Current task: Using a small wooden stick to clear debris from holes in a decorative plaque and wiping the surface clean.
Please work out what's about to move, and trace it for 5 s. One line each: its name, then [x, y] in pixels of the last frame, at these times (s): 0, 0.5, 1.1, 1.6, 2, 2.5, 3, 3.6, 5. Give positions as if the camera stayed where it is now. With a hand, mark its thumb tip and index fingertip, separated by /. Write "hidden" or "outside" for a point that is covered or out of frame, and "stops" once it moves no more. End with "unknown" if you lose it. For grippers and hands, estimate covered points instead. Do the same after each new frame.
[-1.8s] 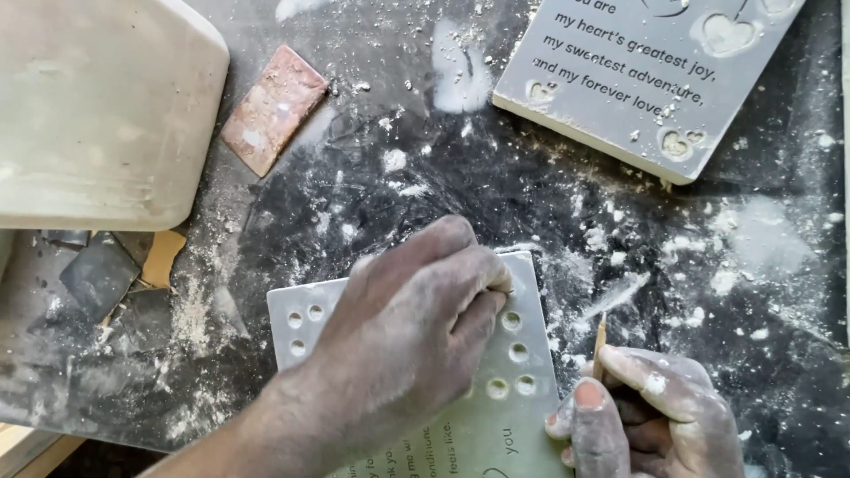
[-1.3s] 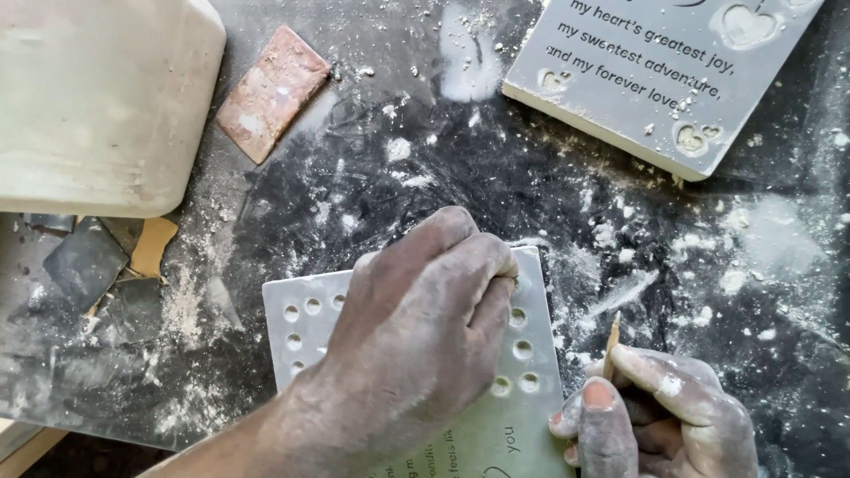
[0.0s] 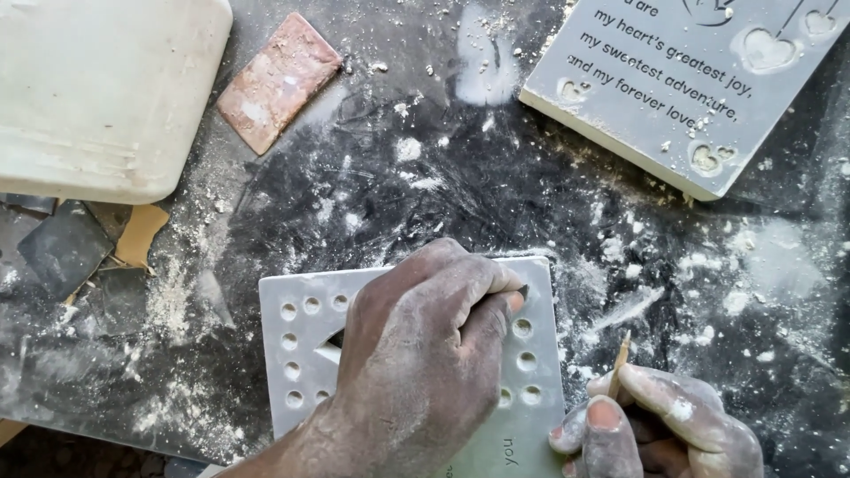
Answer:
plaque with round holes and diamond cutout: [418, 445] [418, 437] [420, 438] [419, 436] [420, 433] [417, 429] [425, 431] outside [396, 422]
small wooden stick: [619, 368] [618, 368] [618, 368] [616, 371] [620, 369] [619, 369] [613, 366] [535, 272] [501, 177]
small folded dark sandpaper piece: [522, 291] [522, 290] [521, 288] [522, 291] [521, 286] [520, 293] [523, 265] hidden [562, 336]
left hand: [512, 292]/[514, 299] [504, 280]/[509, 300] [508, 284]/[510, 295] [503, 282]/[513, 288] [506, 283]/[510, 291] [495, 282]/[512, 300] [505, 255]/[511, 253] [482, 307]/[487, 291] [471, 295]/[494, 255]
right hand: [594, 399]/[603, 377] [588, 393]/[591, 388] [592, 394]/[605, 378] [592, 390]/[601, 380] [603, 396]/[620, 374] [589, 394]/[587, 385] [589, 393]/[627, 372] [518, 397]/[545, 330] [548, 352]/[570, 358]

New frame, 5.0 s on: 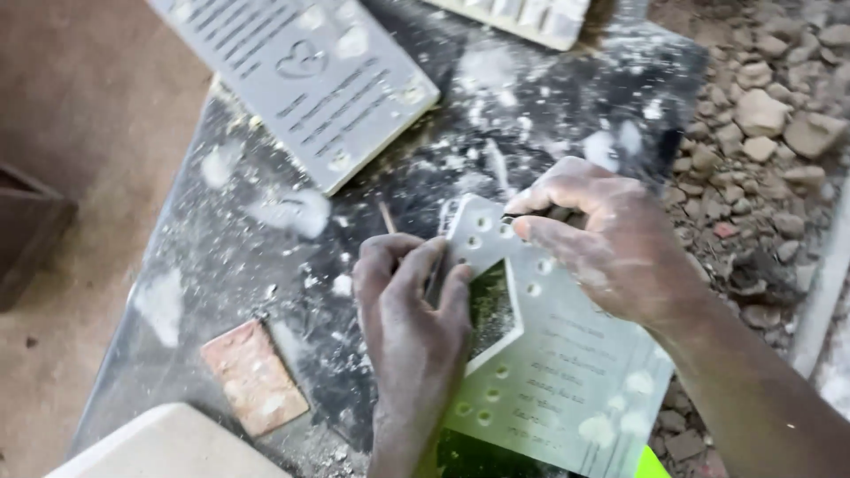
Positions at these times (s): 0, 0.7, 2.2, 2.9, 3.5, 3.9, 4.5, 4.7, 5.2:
plaque with round holes and diamond cutout: [542, 345] [524, 323] [524, 328] [525, 333] [521, 338] [518, 340] stops
small folded dark sandpaper piece: [511, 216] [492, 218] [483, 219] [481, 233] [475, 243] hidden hidden hidden hidden
left hand: [468, 268]/[444, 243] [487, 277]/[440, 233] [467, 281]/[440, 236] [470, 282]/[434, 236] [467, 279]/[438, 242] [468, 280]/[437, 246] [468, 281]/[435, 249] [467, 284]/[437, 254] [473, 279]/[438, 248]
right hand: [519, 229]/[526, 215] [508, 219]/[505, 202] [500, 218]/[487, 207] [496, 241]/[497, 244] [482, 263]/[476, 235] [474, 253]/[472, 244] [477, 259]/[471, 252] [490, 253]/[479, 223] [476, 245]/[469, 239]

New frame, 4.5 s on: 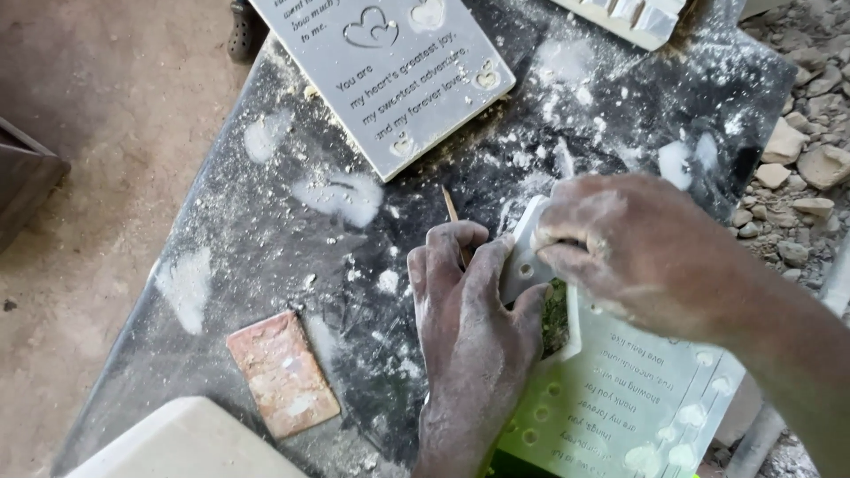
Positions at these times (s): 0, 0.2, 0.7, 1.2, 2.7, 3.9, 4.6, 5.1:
small folded dark sandpaper piece: hidden hidden hidden [567, 235] hidden [540, 247] [555, 237] [547, 242]
left hand: [535, 290]/[504, 254] [536, 293]/[505, 260] [540, 288]/[506, 252] [543, 293]/[509, 260] [530, 290]/[510, 261] [524, 291]/[510, 269] [534, 293]/[506, 258] [533, 292]/[512, 281]
right hand: [542, 266]/[532, 258] [557, 261]/[545, 227] [544, 252]/[535, 244] [583, 235]/[580, 237] [569, 253]/[546, 249] [555, 249]/[555, 235] [571, 242]/[571, 237] [556, 258]/[520, 247]

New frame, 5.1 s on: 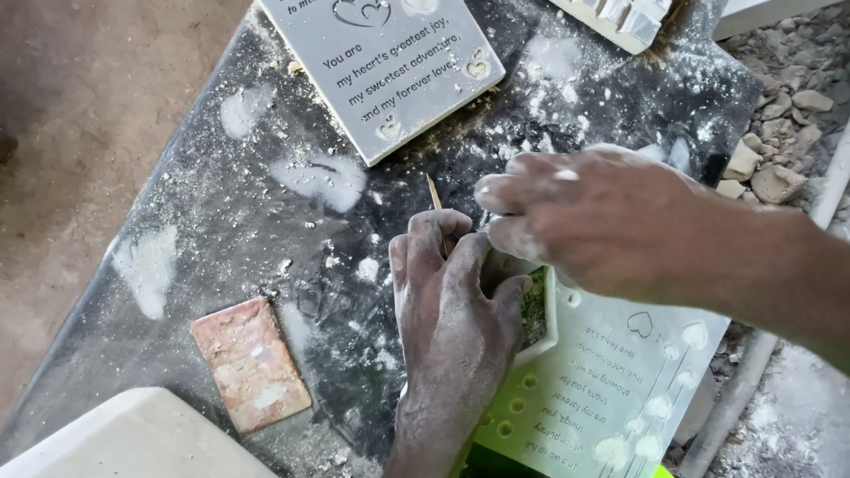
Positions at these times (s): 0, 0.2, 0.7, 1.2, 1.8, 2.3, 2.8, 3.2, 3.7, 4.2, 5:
plaque with round holes and diamond cutout: [571, 348] [574, 348] [573, 348] [576, 347] [578, 353] [576, 353] [574, 353] [577, 347] [569, 323] [561, 316] [573, 327]
small wooden stick: [437, 204] [435, 203] [435, 203] [437, 204] [439, 206] [437, 204] [438, 206] [439, 202] [464, 188] [501, 230] [518, 281]
small folded dark sandpaper piece: [533, 235] [530, 236] [522, 241] [526, 243] [527, 243] [542, 246] [525, 242] [568, 205] [565, 226] [560, 217] [579, 213]
left hand: [517, 285]/[497, 273] [515, 284]/[487, 246] [513, 281]/[483, 262] [524, 266]/[494, 267] [517, 286]/[493, 261] [528, 281]/[490, 252] [515, 279]/[492, 259] [529, 282]/[489, 245] [484, 245]/[487, 224] [534, 267]/[491, 233] [540, 292]/[518, 265]
right hand: [539, 252]/[504, 240] [522, 233]/[572, 246] [535, 224]/[526, 234] [533, 257]/[531, 237] [539, 245]/[536, 229] [551, 248]/[555, 244] [542, 233]/[544, 247] [580, 216]/[587, 204] [578, 233]/[575, 208] [572, 216]/[568, 198] [596, 216]/[584, 197]

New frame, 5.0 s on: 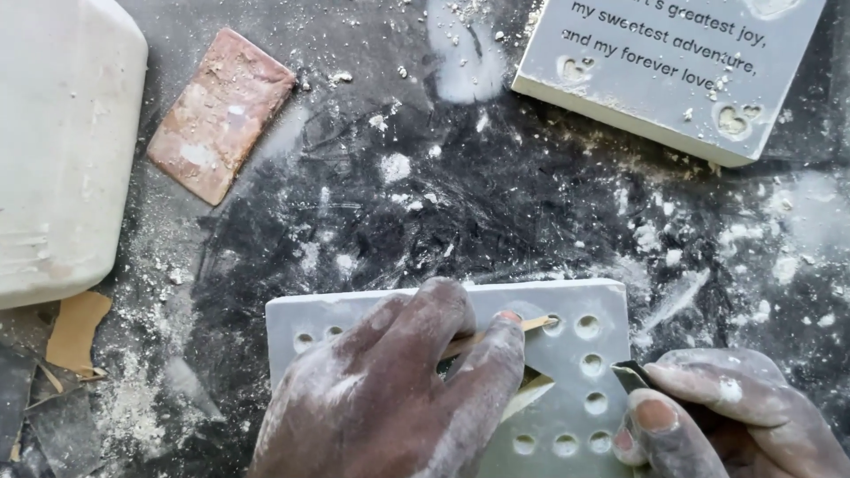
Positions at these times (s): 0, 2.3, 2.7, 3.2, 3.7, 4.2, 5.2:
plaque with round holes and diamond cutout: [485, 458] [483, 435] outside outside outside outside outside
small wooden stick: [498, 333] [454, 263] [418, 222] [414, 215] [453, 212] [456, 207] [451, 202]
small folded dark sandpaper piece: [631, 376] [641, 391] [551, 339] [534, 339] [519, 338] [519, 322] [519, 311]
left hand: [503, 375]/[520, 320] [416, 287]/[412, 272] [392, 259]/[394, 201] [393, 267]/[391, 201] [456, 335]/[428, 196] [449, 324]/[430, 193] [445, 326]/[423, 203]
right hand: [645, 400]/[656, 370] [644, 413]/[656, 370] [569, 382]/[582, 344] [581, 380]/[530, 327] [518, 362]/[536, 332] [529, 344]/[567, 281] [538, 332]/[532, 337]

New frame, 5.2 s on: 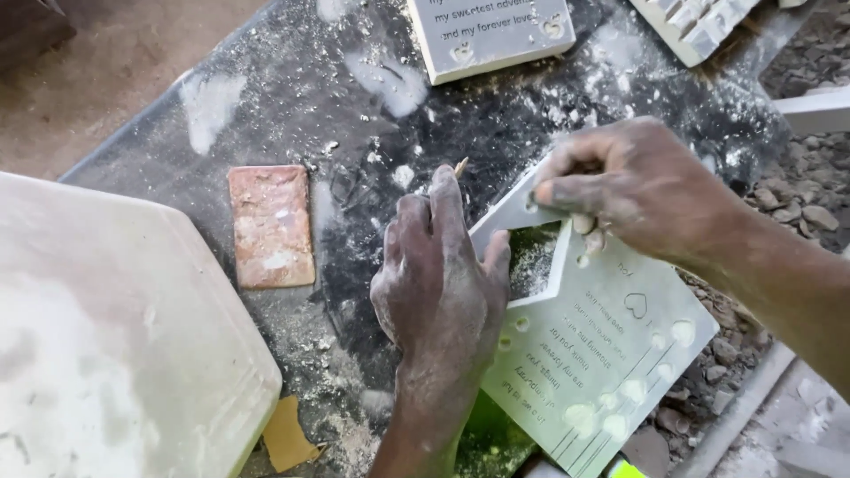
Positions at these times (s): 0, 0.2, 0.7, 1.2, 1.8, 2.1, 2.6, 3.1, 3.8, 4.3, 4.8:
right hand: [551, 199]/[548, 206] [559, 200]/[554, 195] [535, 218]/[537, 220] [540, 200]/[515, 189] [578, 210]/[527, 186] [550, 214]/[521, 184] [538, 224]/[528, 207] [536, 205]/[540, 204] [535, 205]/[535, 192] [538, 208]/[536, 196] [539, 211]/[534, 185]

